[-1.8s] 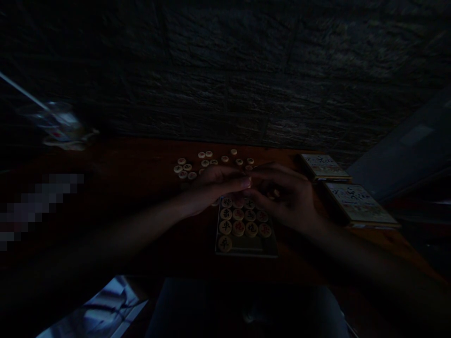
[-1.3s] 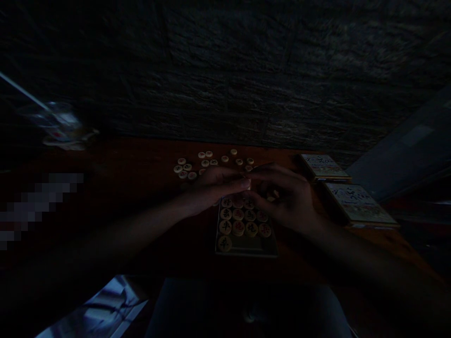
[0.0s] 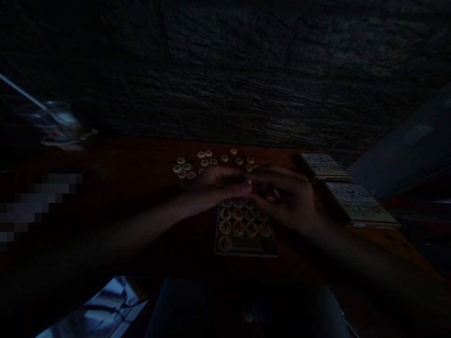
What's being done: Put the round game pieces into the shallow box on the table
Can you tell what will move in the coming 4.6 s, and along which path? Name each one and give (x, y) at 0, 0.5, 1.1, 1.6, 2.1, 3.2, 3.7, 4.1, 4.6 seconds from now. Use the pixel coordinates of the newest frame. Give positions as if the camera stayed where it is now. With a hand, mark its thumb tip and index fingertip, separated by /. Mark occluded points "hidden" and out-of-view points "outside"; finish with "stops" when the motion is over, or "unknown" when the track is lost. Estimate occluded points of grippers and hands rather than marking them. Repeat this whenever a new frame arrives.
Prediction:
left hand: (254, 188)/(254, 185) (254, 186)/(256, 183) (251, 182)/(251, 184) (250, 181)/(251, 180) (255, 184)/(255, 185) (250, 179)/(252, 173) (255, 193)/(255, 177) (253, 180)/(252, 176) (255, 187)/(249, 183)
right hand: (247, 197)/(244, 179) (247, 196)/(245, 177) (249, 190)/(244, 174) (249, 189)/(246, 171) (248, 191)/(244, 175) (246, 185)/(244, 169) (247, 183)/(251, 180) (247, 182)/(251, 177) (247, 180)/(251, 183)

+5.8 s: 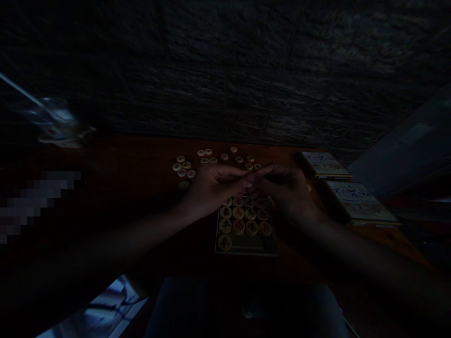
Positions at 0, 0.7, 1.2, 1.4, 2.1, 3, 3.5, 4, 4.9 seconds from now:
round wooden game piece with red character: (250, 177) (251, 177) (250, 177) (248, 176) (250, 177) (250, 178) (245, 216) (240, 239) (240, 243)
left hand: (255, 184)/(255, 177) (256, 184)/(255, 171) (255, 187)/(258, 174) (255, 181)/(256, 169) (253, 176)/(252, 168) (251, 177)/(247, 171) (240, 165)/(242, 169) (242, 167)/(243, 170) (228, 156)/(233, 162)
right hand: (248, 180)/(251, 180) (249, 183)/(252, 174) (249, 178)/(251, 176) (250, 177)/(249, 171) (249, 187)/(248, 173) (249, 188)/(249, 178) (245, 229)/(242, 217) (245, 250)/(239, 241) (255, 188)/(253, 189)

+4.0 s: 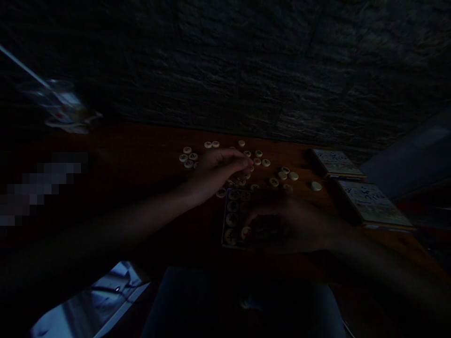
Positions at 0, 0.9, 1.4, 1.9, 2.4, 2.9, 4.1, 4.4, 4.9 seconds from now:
round wooden game piece with red character: (235, 148) (235, 148) (235, 148) (235, 148) (235, 150) (245, 153) (271, 164) stops
left hand: (253, 160)/(253, 164) (239, 148)/(243, 154) (231, 154)/(237, 154) (215, 139)/(219, 137) (232, 156)/(238, 156) (242, 157)/(246, 147) (262, 165)/(265, 160) (263, 173)/(264, 166) (266, 168)/(262, 163)
right hand: (252, 246)/(246, 236) (265, 183)/(262, 184) (273, 169)/(261, 164) (285, 161)/(277, 156) (279, 163)/(271, 158) (280, 163)/(271, 158) (263, 168)/(259, 165) (261, 169)/(260, 169) (262, 168)/(258, 165)

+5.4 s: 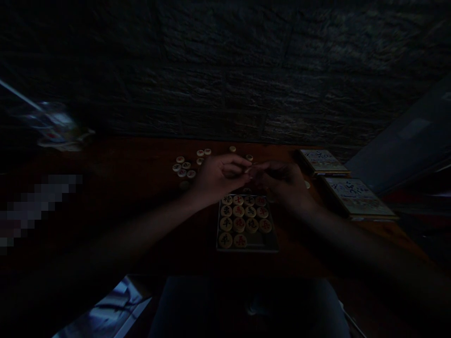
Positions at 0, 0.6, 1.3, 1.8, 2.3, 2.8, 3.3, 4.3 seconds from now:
left hand: (254, 178)/(252, 167) (257, 179)/(256, 170) (256, 185)/(258, 170) (252, 169)/(254, 164) (259, 184)/(257, 171) (257, 184)/(258, 163) (255, 171)/(256, 162) (258, 170)/(260, 172)

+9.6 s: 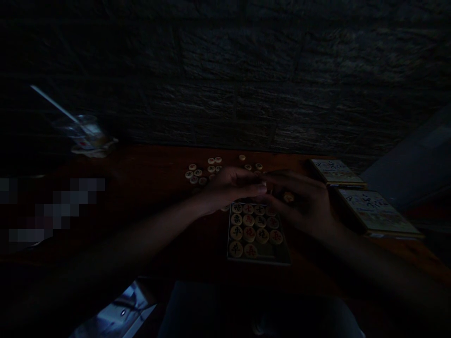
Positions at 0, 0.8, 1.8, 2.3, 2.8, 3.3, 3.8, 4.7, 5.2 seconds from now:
left hand: (270, 189)/(269, 186) (271, 191)/(270, 186) (267, 185)/(266, 183) (262, 191)/(267, 181) (263, 180)/(265, 178) (267, 194)/(270, 184) (262, 182)/(269, 179) (264, 184)/(269, 179) (263, 180)/(263, 177)
right hand: (262, 196)/(259, 179) (263, 196)/(258, 179) (263, 192)/(259, 178) (260, 186)/(263, 183) (260, 193)/(260, 184) (261, 184)/(265, 192) (260, 186)/(259, 187) (260, 185)/(259, 188) (259, 187)/(257, 184)

